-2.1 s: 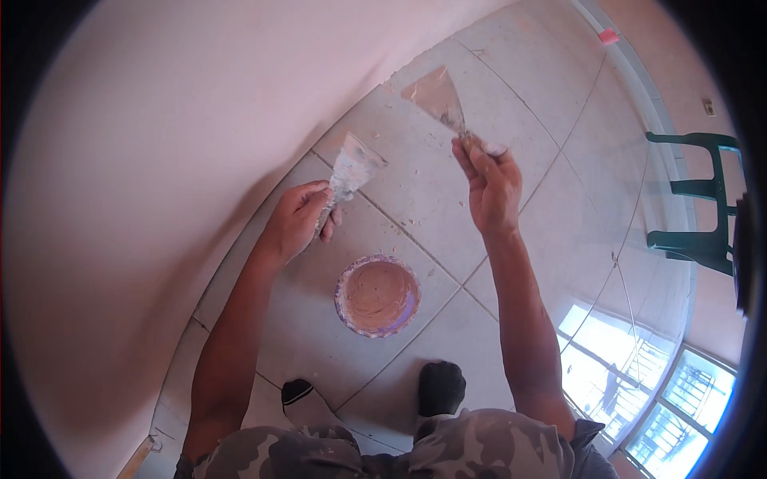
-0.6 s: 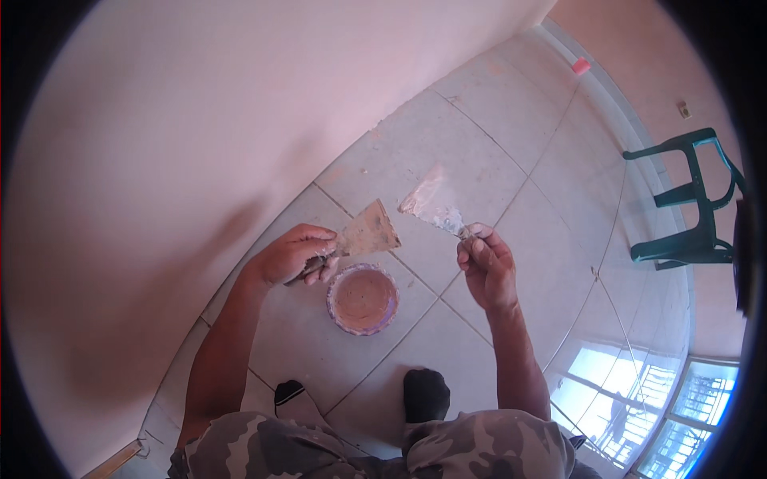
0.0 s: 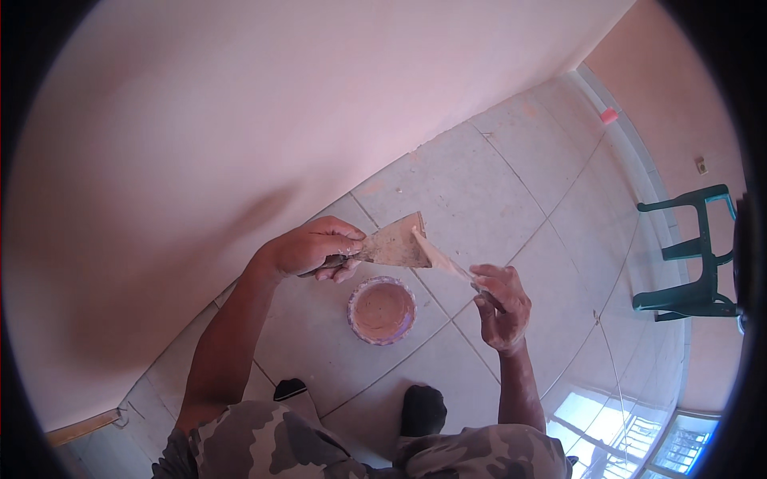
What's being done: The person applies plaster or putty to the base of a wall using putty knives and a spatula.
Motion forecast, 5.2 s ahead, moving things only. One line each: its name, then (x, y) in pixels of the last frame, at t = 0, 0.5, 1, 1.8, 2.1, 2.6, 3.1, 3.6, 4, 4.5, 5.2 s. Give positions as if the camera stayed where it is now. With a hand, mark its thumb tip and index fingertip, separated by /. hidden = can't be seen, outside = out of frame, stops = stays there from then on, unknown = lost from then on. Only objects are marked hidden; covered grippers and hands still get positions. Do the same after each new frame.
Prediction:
putty knife with dark handle: (374, 248) (377, 264) (383, 222) (403, 241) (403, 247) (388, 245) (340, 234) (344, 236) (344, 236) (340, 236) (338, 238)
putty knife with wooden handle: (453, 268) (454, 294) (466, 277) (448, 284) (447, 285) (446, 283) (447, 183) (438, 152) (427, 140) (448, 141) (441, 145)
left hand: (359, 247)/(351, 265) (359, 260)/(347, 275) (364, 230)/(360, 252) (383, 251)/(385, 255) (383, 259)/(393, 251) (367, 256)/(381, 243) (331, 241)/(338, 248) (332, 243)/(339, 255) (334, 243)/(336, 257) (329, 243)/(336, 254) (328, 243)/(335, 254)
right hand: (474, 294)/(479, 279) (477, 310)/(463, 296) (479, 309)/(475, 284) (470, 310)/(461, 290) (470, 308)/(459, 292) (470, 308)/(460, 290) (461, 192)/(464, 192) (448, 154)/(452, 155) (437, 134)/(441, 135) (457, 142)/(460, 140) (448, 147)/(451, 143)

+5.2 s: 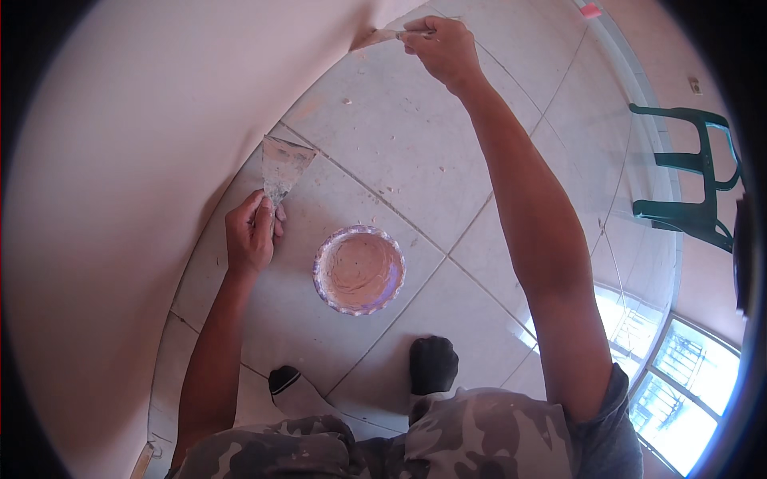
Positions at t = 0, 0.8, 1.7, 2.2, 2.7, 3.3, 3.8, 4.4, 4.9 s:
putty knife with wooden handle: (393, 35) (398, 55) (419, 49) (408, 29) (410, 54) (392, 52) (403, 56) (407, 75) (395, 63)
right hand: (404, 36)/(407, 31) (413, 64)/(416, 58) (433, 61)/(433, 56) (426, 37)/(426, 32) (427, 61)/(426, 56) (404, 59)/(405, 54) (415, 64)/(416, 58) (426, 84)/(426, 78) (412, 72)/(412, 68)

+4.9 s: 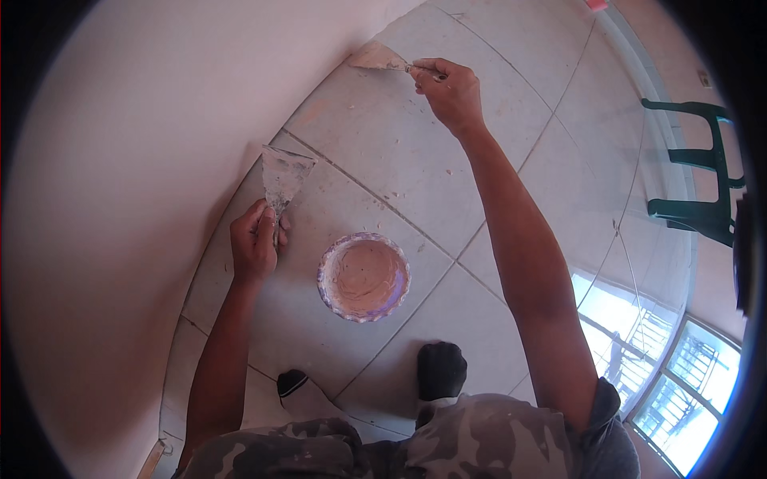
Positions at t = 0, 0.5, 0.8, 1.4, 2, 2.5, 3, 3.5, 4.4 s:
putty knife with wooden handle: (398, 63) (396, 55) (407, 35) (415, 45) (437, 24) (418, 22) (416, 26) (399, 125) (379, 66)
right hand: (416, 73)/(416, 68) (413, 62)/(413, 58) (428, 48)/(428, 43) (430, 52)/(430, 49) (454, 36)/(453, 31) (436, 28)/(436, 24) (433, 40)/(434, 33) (418, 137)/(418, 128) (393, 70)/(396, 65)

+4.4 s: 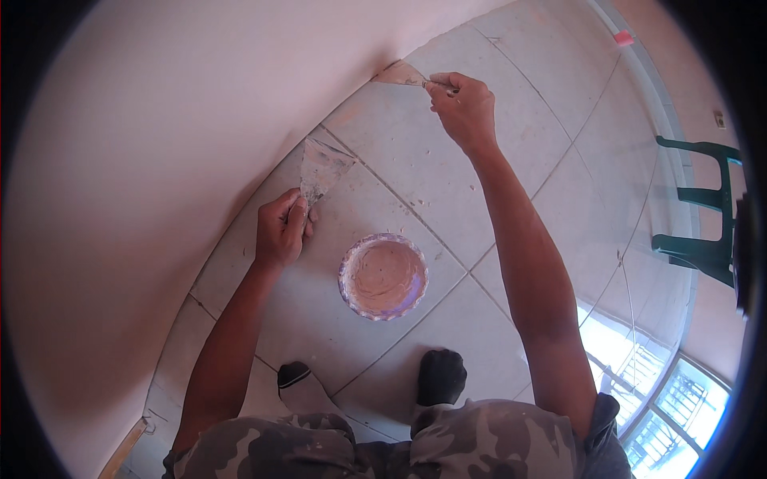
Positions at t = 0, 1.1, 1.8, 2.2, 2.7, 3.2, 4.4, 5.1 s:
putty knife with dark handle: (313, 188) (336, 202) (314, 264) (343, 194) (377, 219) (385, 223) (313, 211) (315, 212)
putty knife with wooden handle: (418, 79) (470, 136) (471, 246) (489, 255) (455, 258) (452, 258) (428, 85) (392, 48)
left hand: (302, 199)/(315, 207) (315, 200)/(328, 212) (294, 254)/(280, 274) (323, 218)/(332, 216) (351, 237)/(357, 221) (357, 244)/(367, 225) (303, 223)/(311, 215) (303, 225)/(311, 216)
right hand: (431, 85)/(434, 80) (488, 193)/(487, 160) (521, 265)/(505, 267) (510, 302)/(510, 268) (477, 298)/(475, 271) (476, 295)/(471, 270) (445, 81)/(448, 85) (403, 30)/(411, 42)

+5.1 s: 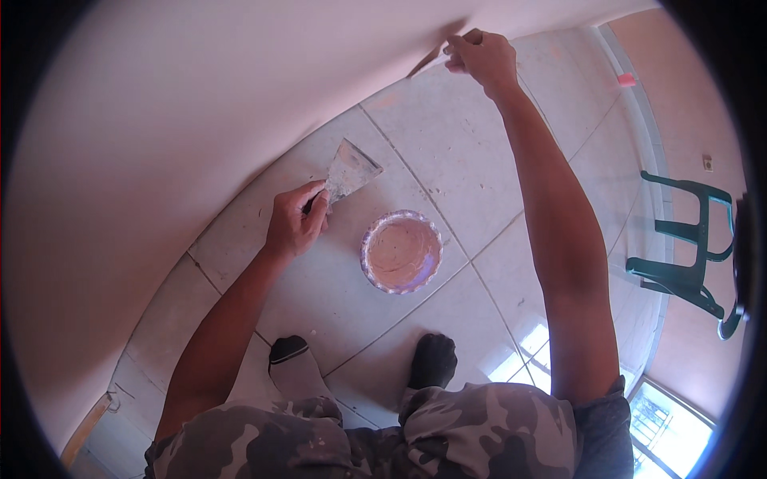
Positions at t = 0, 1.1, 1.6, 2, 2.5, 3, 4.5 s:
putty knife with dark handle: (337, 184) hidden (328, 186) (327, 187) (330, 186) (324, 188) (365, 233)
putty knife with wooden handle: (436, 51) (454, 74) (472, 82) (459, 74) (465, 76) (467, 77) (462, 218)
right hand: (451, 39)/(453, 50) (474, 73)/(469, 80) (495, 91)/(490, 92) (482, 82)/(476, 83) (484, 85)/(480, 86) (489, 87)/(483, 88) (488, 246)/(495, 229)

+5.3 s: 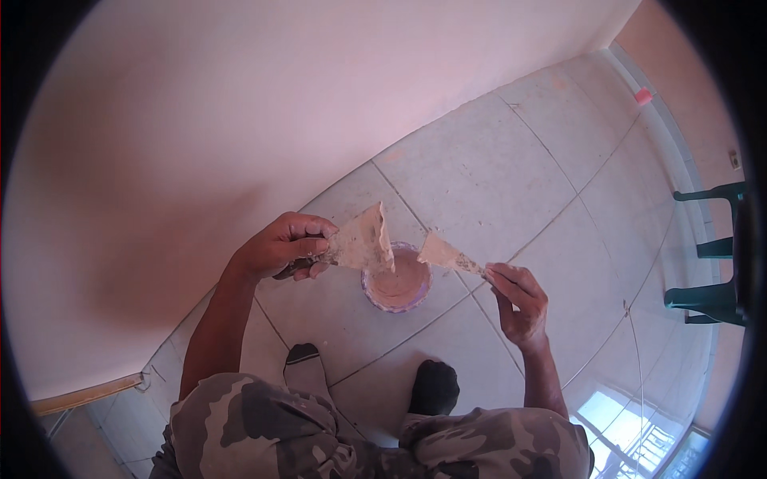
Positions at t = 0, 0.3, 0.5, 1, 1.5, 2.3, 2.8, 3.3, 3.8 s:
putty knife with dark handle: (339, 249) (361, 218) (372, 223) (382, 229) (391, 231) (392, 237) (364, 218) (345, 230) (346, 233)
putty knife with wooden handle: (465, 263) (462, 274) (445, 275) (446, 275) (444, 271) (444, 273) (446, 243) (444, 147) (422, 134)
left hand: (327, 245)/(336, 250) (344, 227)/(357, 219) (356, 233)/(367, 222) (365, 239)/(377, 225) (378, 250)/(389, 232) (370, 257)/(396, 234) (344, 242)/(363, 219) (334, 247)/(350, 225) (337, 250)/(351, 227)
right hand: (496, 288)/(488, 274) (482, 299)/(477, 283) (466, 300)/(459, 288) (465, 300)/(459, 287) (464, 299)/(456, 284) (467, 298)/(458, 286) (468, 271)/(462, 260) (452, 152)/(463, 151) (431, 128)/(442, 127)

